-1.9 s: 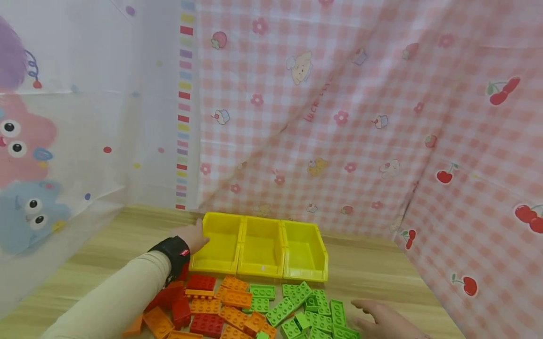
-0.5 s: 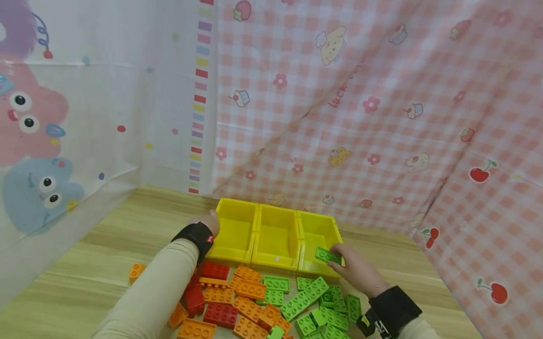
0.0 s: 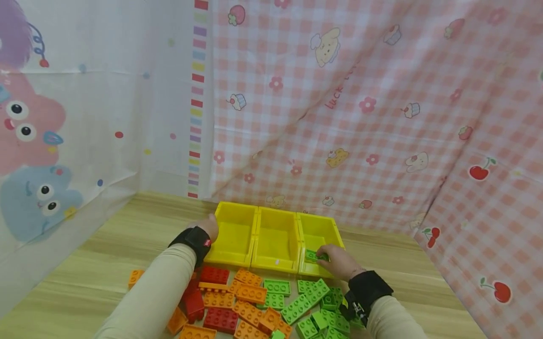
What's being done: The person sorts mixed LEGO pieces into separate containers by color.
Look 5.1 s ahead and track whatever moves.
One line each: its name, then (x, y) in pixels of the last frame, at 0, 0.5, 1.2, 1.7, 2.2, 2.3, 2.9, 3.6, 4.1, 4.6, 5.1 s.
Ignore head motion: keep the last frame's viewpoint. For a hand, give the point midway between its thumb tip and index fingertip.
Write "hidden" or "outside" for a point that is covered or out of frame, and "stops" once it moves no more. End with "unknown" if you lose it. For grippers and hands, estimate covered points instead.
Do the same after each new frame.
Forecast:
flat green LEGO brick: (316, 291) (316, 291) (316, 291) (316, 291) (316, 292) (315, 292) (315, 293) (324, 250) (313, 253) (311, 257) (312, 259)
right hand: (313, 257) (310, 258) (304, 262) (305, 261) (307, 288) (307, 290) (307, 290) (316, 248) (308, 251) (305, 253) (305, 256)

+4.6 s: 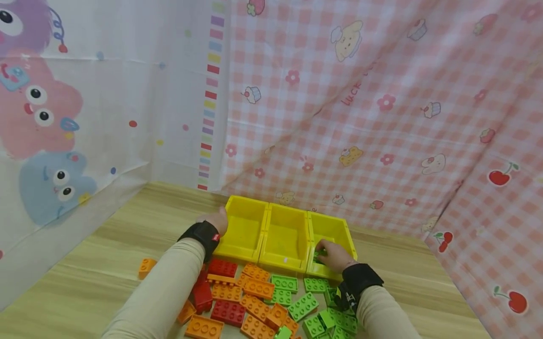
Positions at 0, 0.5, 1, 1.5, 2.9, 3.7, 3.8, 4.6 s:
flat green LEGO brick: (303, 306) (303, 306) (303, 306) (302, 306) (329, 243) (320, 247) stops
right hand: (313, 251) (313, 254) (313, 260) (301, 298) (328, 244) (317, 243) (316, 243) (317, 250)

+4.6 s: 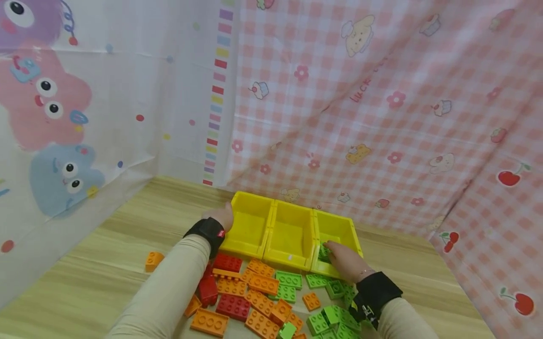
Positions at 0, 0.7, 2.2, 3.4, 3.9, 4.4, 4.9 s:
flat green LEGO brick: (347, 318) (349, 316) (328, 234) hidden (324, 239) stops
right hand: (322, 248) (343, 302) (323, 232) (313, 232) (316, 233) (337, 258) (352, 294)

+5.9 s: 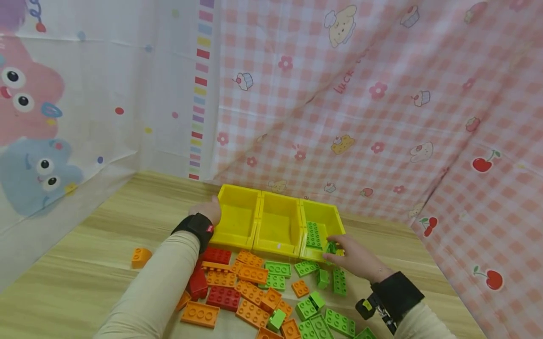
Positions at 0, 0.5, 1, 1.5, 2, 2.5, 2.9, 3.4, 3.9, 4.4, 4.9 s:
flat green LEGO brick: (334, 249) (315, 239) (314, 240) stops
flat green LEGO brick: (340, 322) (340, 322) (340, 322) (340, 322) (340, 322) (338, 321) (339, 321) (344, 298) (321, 238) (312, 233) (313, 236)
right hand: (321, 243) (308, 232) (307, 235) (308, 240) (317, 253) (330, 310) (330, 316) (333, 292) (317, 235) (307, 231) (305, 232)

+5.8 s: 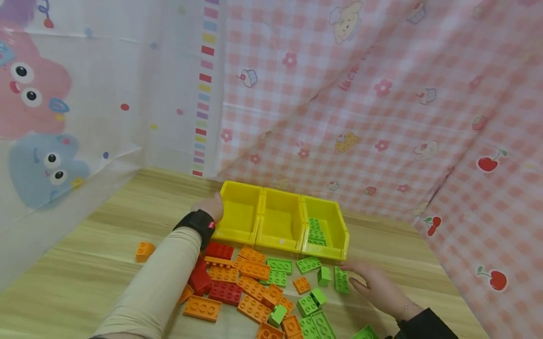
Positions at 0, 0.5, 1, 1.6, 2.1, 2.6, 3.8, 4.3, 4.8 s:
flat green LEGO brick: (366, 333) outside outside (350, 274) (320, 224) stops
right hand: (338, 270) (352, 324) (355, 335) (338, 270) (316, 223) (308, 222) (313, 234) (335, 266) (329, 268)

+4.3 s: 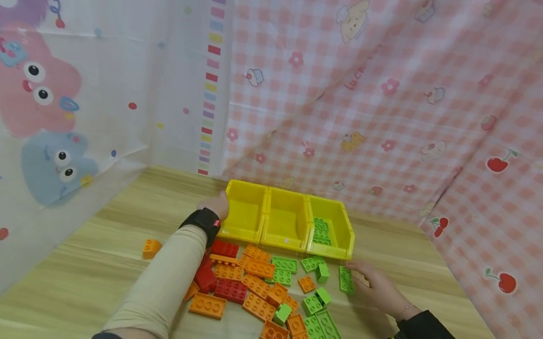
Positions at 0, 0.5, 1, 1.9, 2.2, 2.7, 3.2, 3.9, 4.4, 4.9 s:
flat green LEGO brick: (346, 279) (347, 277) (346, 279) (328, 223) (321, 217) (318, 222) stops
right hand: (340, 267) (334, 269) (338, 271) (325, 221) (319, 214) (311, 216) (321, 219) (321, 307) (321, 328) (325, 323)

